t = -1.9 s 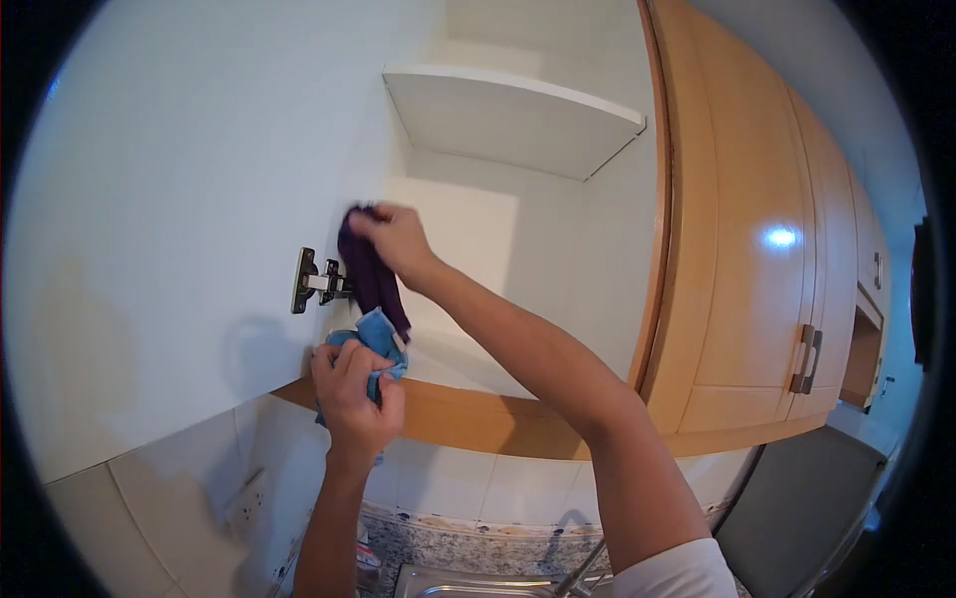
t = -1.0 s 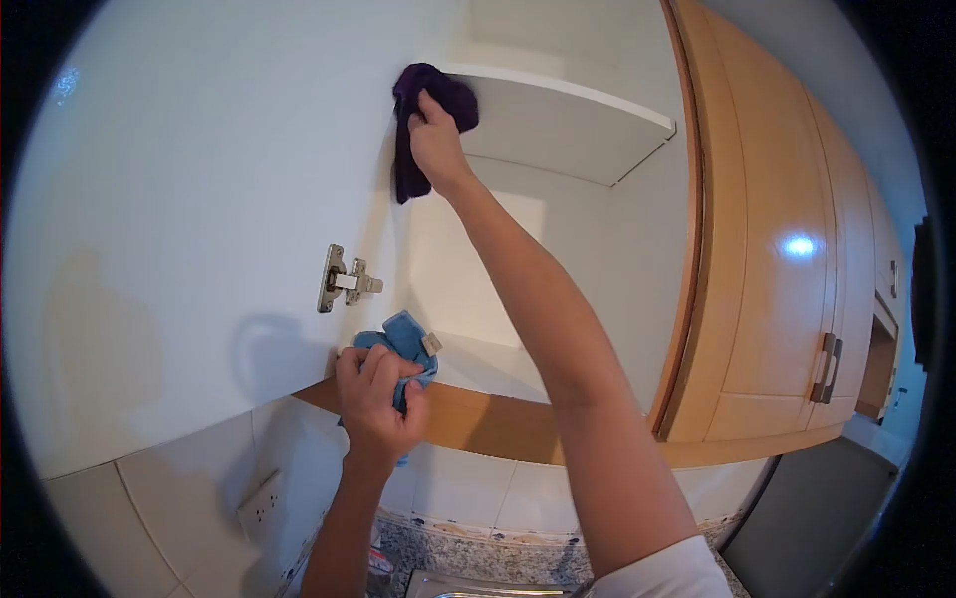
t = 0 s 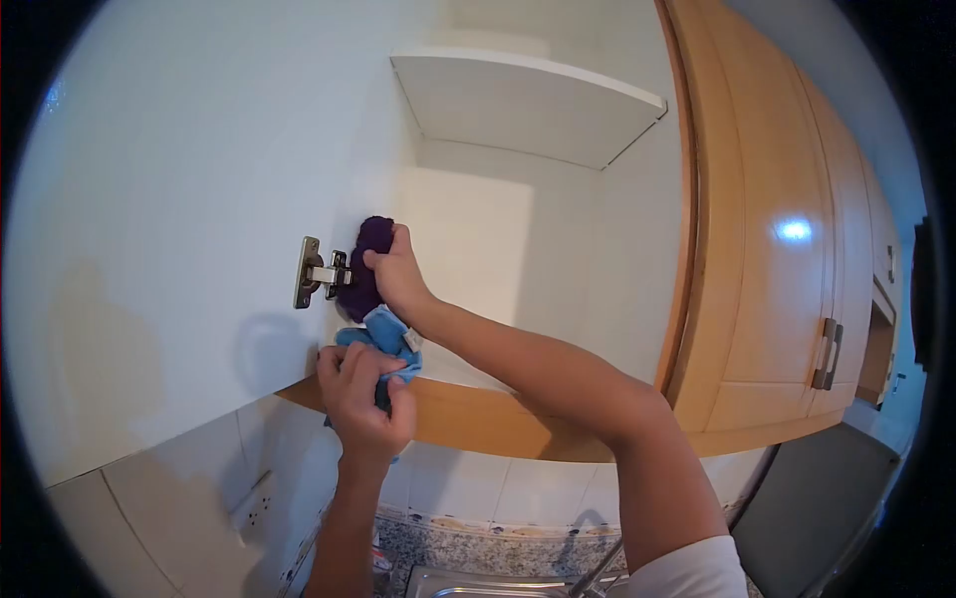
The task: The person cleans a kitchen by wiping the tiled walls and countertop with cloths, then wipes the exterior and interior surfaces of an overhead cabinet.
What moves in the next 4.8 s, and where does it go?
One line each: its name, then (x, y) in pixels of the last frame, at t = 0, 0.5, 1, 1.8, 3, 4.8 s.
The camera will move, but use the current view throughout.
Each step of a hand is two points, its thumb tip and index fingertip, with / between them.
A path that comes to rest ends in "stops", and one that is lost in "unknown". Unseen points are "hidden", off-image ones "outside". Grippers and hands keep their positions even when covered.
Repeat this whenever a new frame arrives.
purple cloth: (367, 266) (399, 283) (422, 263) (477, 236) (502, 303) hidden
blue cloth: (384, 344) (384, 344) (386, 346) (371, 339) (365, 344) hidden
left hand: (389, 379)/(393, 366) (389, 380)/(394, 368) (387, 380)/(391, 369) (374, 374)/(379, 351) (378, 372)/(378, 358) unknown
right hand: (374, 249)/(381, 226) (400, 258)/(393, 260) (410, 287)/(402, 257) (486, 223)/(490, 212) (500, 272)/(498, 265) unknown

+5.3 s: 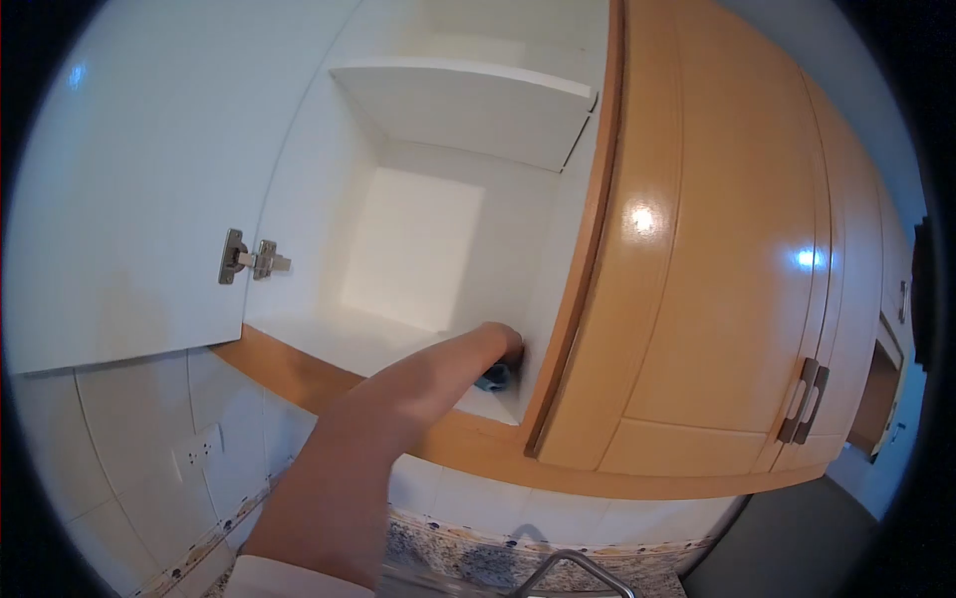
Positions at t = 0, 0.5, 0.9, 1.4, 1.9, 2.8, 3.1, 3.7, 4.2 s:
purple cloth: hidden hidden (587, 372) (486, 336) (496, 364) (485, 311) (498, 346) (515, 373) outside
blue cloth: hidden hidden (273, 357) (278, 348) (273, 354) (280, 353) (278, 361) (279, 358) (406, 399)

